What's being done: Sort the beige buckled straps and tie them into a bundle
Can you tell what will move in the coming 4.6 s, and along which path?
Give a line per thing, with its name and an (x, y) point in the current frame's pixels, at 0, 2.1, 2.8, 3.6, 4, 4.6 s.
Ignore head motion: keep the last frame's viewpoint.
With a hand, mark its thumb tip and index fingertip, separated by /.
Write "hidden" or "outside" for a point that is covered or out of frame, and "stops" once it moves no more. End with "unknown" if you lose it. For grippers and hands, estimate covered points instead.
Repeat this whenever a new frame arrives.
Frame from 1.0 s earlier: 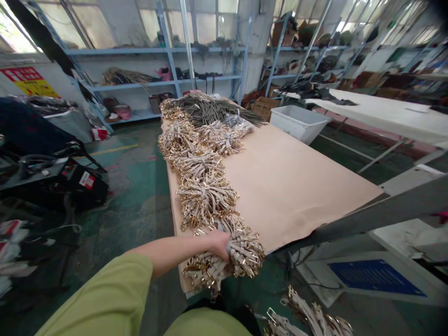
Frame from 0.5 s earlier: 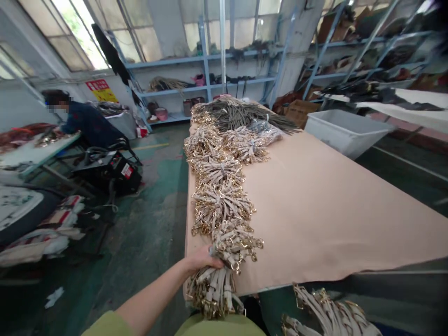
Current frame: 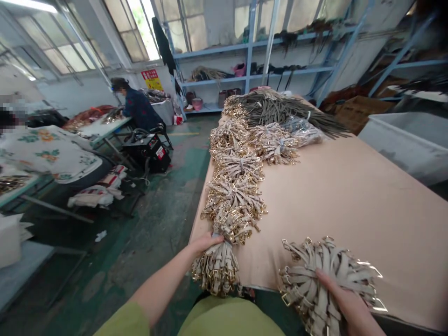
large bundle of beige buckled straps: (223, 246) (242, 242) (254, 244) (254, 247) stops
bundle of beige buckled straps: (326, 280) (299, 246) stops
grey fabric tie strip: (218, 237) (238, 236) (256, 240) stops
beige tie strip: (323, 278) (301, 239) stops
left hand: (226, 239)/(225, 231) (247, 245)/(238, 239) (253, 251)/(247, 233) (256, 239)/(249, 239) (255, 228)/(254, 230) (252, 228)/(254, 230)

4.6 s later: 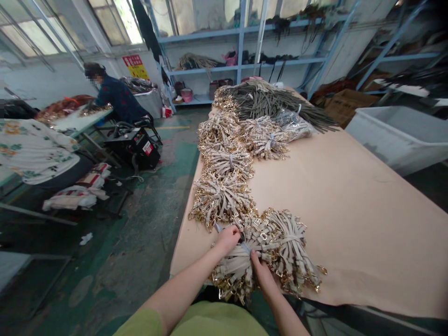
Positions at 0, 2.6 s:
grey fabric tie strip: (244, 245) (229, 239)
left hand: (238, 234)/(239, 236) (230, 243)/(229, 248)
right hand: (253, 252)/(253, 251) (242, 252)/(240, 253)

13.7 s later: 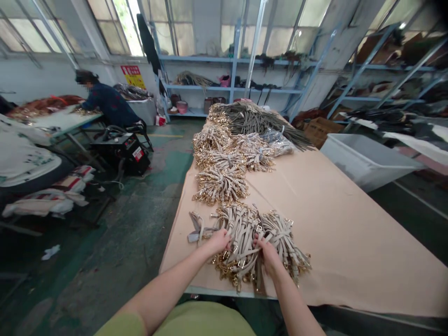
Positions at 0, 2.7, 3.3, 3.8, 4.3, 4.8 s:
large bundle of beige buckled straps: (238, 241) (243, 231) (248, 226) (242, 235) (243, 236) (237, 233)
handful of beige buckled straps: hidden (270, 255) (274, 251) (284, 260) stops
left hand: (230, 236)/(230, 239) (263, 242)/(259, 239) (267, 238)/(268, 245) (255, 228)/(252, 225) (244, 219)/(241, 219) (246, 226)/(243, 221)

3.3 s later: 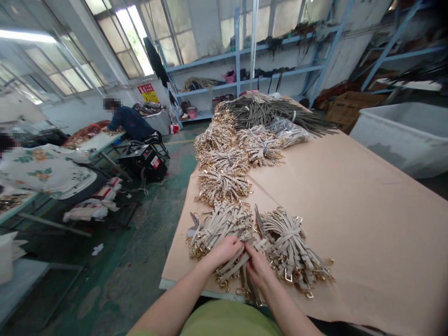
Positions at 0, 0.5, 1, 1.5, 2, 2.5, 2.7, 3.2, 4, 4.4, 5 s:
large bundle of beige buckled straps: (221, 231) (224, 240) (227, 240) (226, 237) (226, 236) (221, 230) stops
bundle of beige buckled straps: (290, 245) (290, 245) (290, 245) (290, 245) (290, 245) (290, 245) (290, 245) (290, 245) (300, 244) (299, 245) (296, 243)
handful of beige buckled straps: (245, 259) (255, 270) (252, 269) (254, 268) (249, 259) (235, 258) (251, 262) (350, 267) (322, 237) (314, 236) (314, 236)
beige tie strip: (289, 235) (289, 235) (289, 235) (289, 235) (289, 235) (289, 235) (289, 235) (289, 235) (308, 237) (300, 239) (297, 233)
left hand: (240, 244)/(241, 251) (234, 233)/(232, 229) (220, 223)/(219, 223) (223, 231)/(222, 225) (217, 216)/(215, 213) (226, 229)/(229, 228) (250, 249)/(252, 236) (279, 244)/(283, 247) (306, 235)/(302, 233) (288, 228)/(289, 230) (293, 224)/(292, 224)
right hand: (246, 242)/(244, 240) (259, 248)/(256, 248) (253, 249)/(252, 255) (254, 251)/(254, 254) (250, 242)/(247, 248) (229, 230)/(226, 224) (246, 232)/(241, 227) (331, 251)/(334, 259) (312, 225)/(311, 230) (301, 224)/(307, 228) (303, 223)/(309, 227)

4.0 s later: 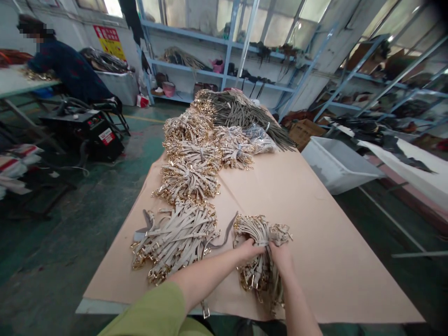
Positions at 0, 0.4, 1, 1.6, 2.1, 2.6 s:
bundle of beige buckled straps: (255, 250) (253, 250) (255, 247) (260, 250) (260, 250) (263, 257)
handful of beige buckled straps: (279, 254) (271, 251) (271, 249) (274, 251) (274, 253) (279, 260)
left hand: (266, 251)/(261, 247) (250, 241)/(250, 244) (256, 239)/(255, 239) (255, 235)/(256, 237) (258, 239)/(256, 235) (266, 246)/(265, 247)
right hand: (272, 242)/(270, 245) (262, 238)/(266, 241) (264, 236)/(268, 239) (264, 237)/(269, 240) (266, 240)/(268, 242) (271, 245)/(270, 244)

